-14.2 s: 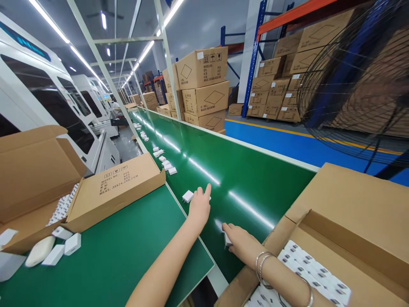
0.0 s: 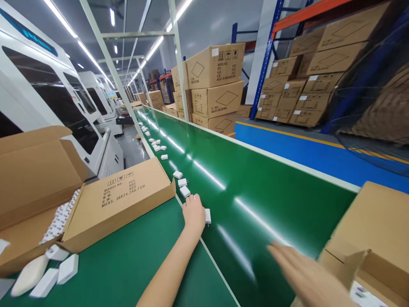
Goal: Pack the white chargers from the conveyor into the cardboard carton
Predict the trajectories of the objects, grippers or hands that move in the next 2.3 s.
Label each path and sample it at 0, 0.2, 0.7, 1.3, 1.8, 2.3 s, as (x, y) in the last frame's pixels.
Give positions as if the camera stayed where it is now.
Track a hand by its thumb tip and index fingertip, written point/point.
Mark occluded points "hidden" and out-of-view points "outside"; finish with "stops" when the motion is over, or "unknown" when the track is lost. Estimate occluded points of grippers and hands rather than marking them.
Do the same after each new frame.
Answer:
white charger: (207, 216) (203, 216) (216, 229) (220, 234) (227, 243) (235, 241)
white charger: (185, 191) (195, 200) (214, 226) hidden hidden hidden
white charger: (182, 182) (182, 182) (182, 182) (199, 200) (211, 217) (229, 243)
white charger: (180, 185) (180, 185) (180, 185) (189, 192) (203, 210) (225, 237)
left hand: (197, 206)/(198, 200) (191, 204)/(194, 198) (208, 212)/(208, 214) (194, 203)/(197, 196) (197, 199)/(200, 195) (223, 254)/(223, 226)
right hand: (272, 257)/(247, 245) (211, 231)/(203, 229) (222, 228)/(212, 210) (225, 242)/(213, 226) (238, 248)/(219, 236) (242, 250)/(224, 224)

